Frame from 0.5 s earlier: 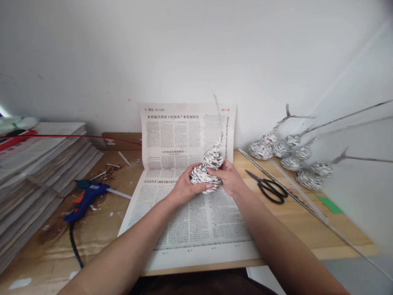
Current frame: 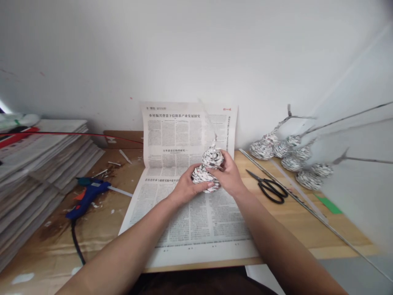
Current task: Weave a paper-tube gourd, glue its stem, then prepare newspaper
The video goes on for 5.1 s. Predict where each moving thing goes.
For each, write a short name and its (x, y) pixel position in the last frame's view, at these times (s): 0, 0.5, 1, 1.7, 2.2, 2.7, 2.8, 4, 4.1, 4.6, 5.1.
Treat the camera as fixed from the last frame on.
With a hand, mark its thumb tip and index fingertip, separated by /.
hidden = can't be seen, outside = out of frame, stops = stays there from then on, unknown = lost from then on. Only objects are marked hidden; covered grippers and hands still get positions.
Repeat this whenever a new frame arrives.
woven paper-tube gourd: (208, 170) (215, 163) (243, 149) (247, 147) stops
open newspaper sheet: (186, 178) (186, 178) (186, 178) (186, 178) (186, 178) (186, 178) (186, 178) (187, 186) (187, 188) (191, 192) (192, 192)
left hand: (213, 184)/(204, 166) (216, 189)/(200, 158) (206, 182)/(202, 167) (205, 180)/(201, 168) (205, 180)/(201, 168) (205, 179)/(202, 169) (203, 173)/(201, 168) (165, 276)/(167, 245) (165, 272)/(168, 245) (179, 274)/(182, 237) (191, 267)/(191, 239)
right hand: (206, 169)/(212, 152) (213, 161)/(220, 145) (244, 150)/(242, 133) (245, 150)/(257, 135) (244, 145)/(252, 132) (249, 143)/(262, 133) (255, 147)/(264, 139) (227, 264)/(226, 241) (229, 263)/(230, 241) (267, 242)/(263, 226) (254, 246)/(242, 234)

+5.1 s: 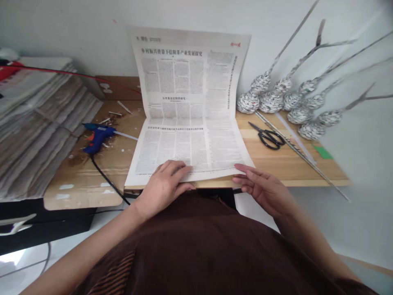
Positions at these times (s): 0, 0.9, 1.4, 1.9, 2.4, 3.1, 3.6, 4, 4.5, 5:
open newspaper sheet: (191, 120) (191, 118) (191, 118) (190, 118) (190, 116) (190, 116) (189, 110) (188, 109) (190, 116) (192, 117)
left hand: (192, 185)/(191, 169) (181, 175)/(189, 163) (173, 177)/(191, 161) (175, 169)/(187, 162) (174, 161)/(181, 156) (176, 164)/(182, 155) (175, 144)/(179, 139) (181, 138)/(183, 128) (177, 164)/(179, 163) (170, 176)/(180, 170)
right hand: (244, 171)/(236, 167) (218, 172)/(212, 169) (219, 176)/(209, 171) (217, 167)/(214, 168) (216, 167)/(201, 158) (216, 162)/(207, 158) (199, 148)/(196, 133) (201, 135)/(199, 135) (205, 164)/(207, 167) (218, 172)/(209, 169)

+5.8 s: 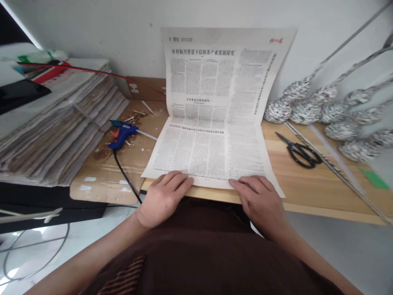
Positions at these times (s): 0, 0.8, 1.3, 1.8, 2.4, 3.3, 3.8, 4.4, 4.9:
left hand: (182, 187)/(192, 180) (169, 184)/(179, 177) (168, 182)/(180, 176) (169, 181)/(180, 175) (169, 181)/(178, 175) (162, 185)/(177, 173) (163, 185)/(180, 172) (163, 183)/(178, 173) (164, 182)/(176, 173)
right hand: (242, 188)/(230, 182) (244, 189)/(230, 181) (244, 187)/(231, 180) (243, 186)/(232, 180) (244, 187)/(233, 181) (247, 191)/(236, 181) (255, 193)/(248, 182) (256, 191)/(248, 182) (255, 189)/(245, 180)

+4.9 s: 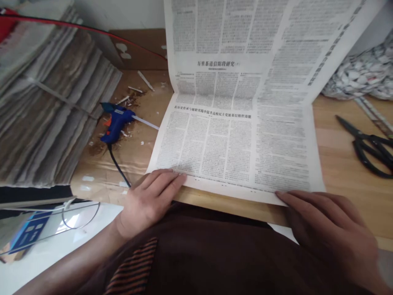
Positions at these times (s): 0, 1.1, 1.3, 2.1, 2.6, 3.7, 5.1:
left hand: (170, 187)/(184, 177) (179, 169)/(182, 168) (181, 164)/(182, 164) (183, 161)/(183, 163) (183, 161)/(184, 162) (182, 156)/(175, 148) (169, 158)/(169, 158)
right hand: (292, 204)/(279, 193) (289, 191)/(288, 196) (289, 188)/(290, 194) (280, 184)/(297, 195) (276, 181)/(294, 189) (293, 180)/(306, 185) unknown

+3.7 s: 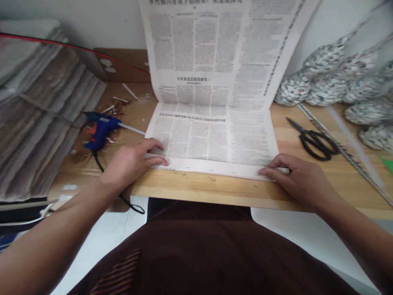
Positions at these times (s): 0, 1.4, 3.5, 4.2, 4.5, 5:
left hand: (167, 157)/(161, 151) (155, 159)/(155, 160) (183, 208)/(181, 161) (186, 206)/(182, 163) (190, 208)/(177, 162) (179, 202)/(179, 171)

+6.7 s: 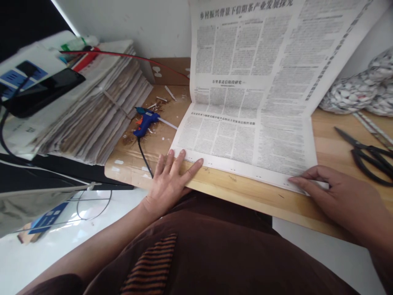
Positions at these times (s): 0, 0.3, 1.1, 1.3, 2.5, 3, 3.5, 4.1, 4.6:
left hand: (189, 184)/(199, 161) (186, 185)/(185, 155) (189, 191)/(198, 161) (195, 191)/(199, 161) (208, 189)/(213, 163) (209, 195)/(222, 167) (209, 188)/(237, 167) (221, 186)/(232, 166) (226, 195)/(247, 169)

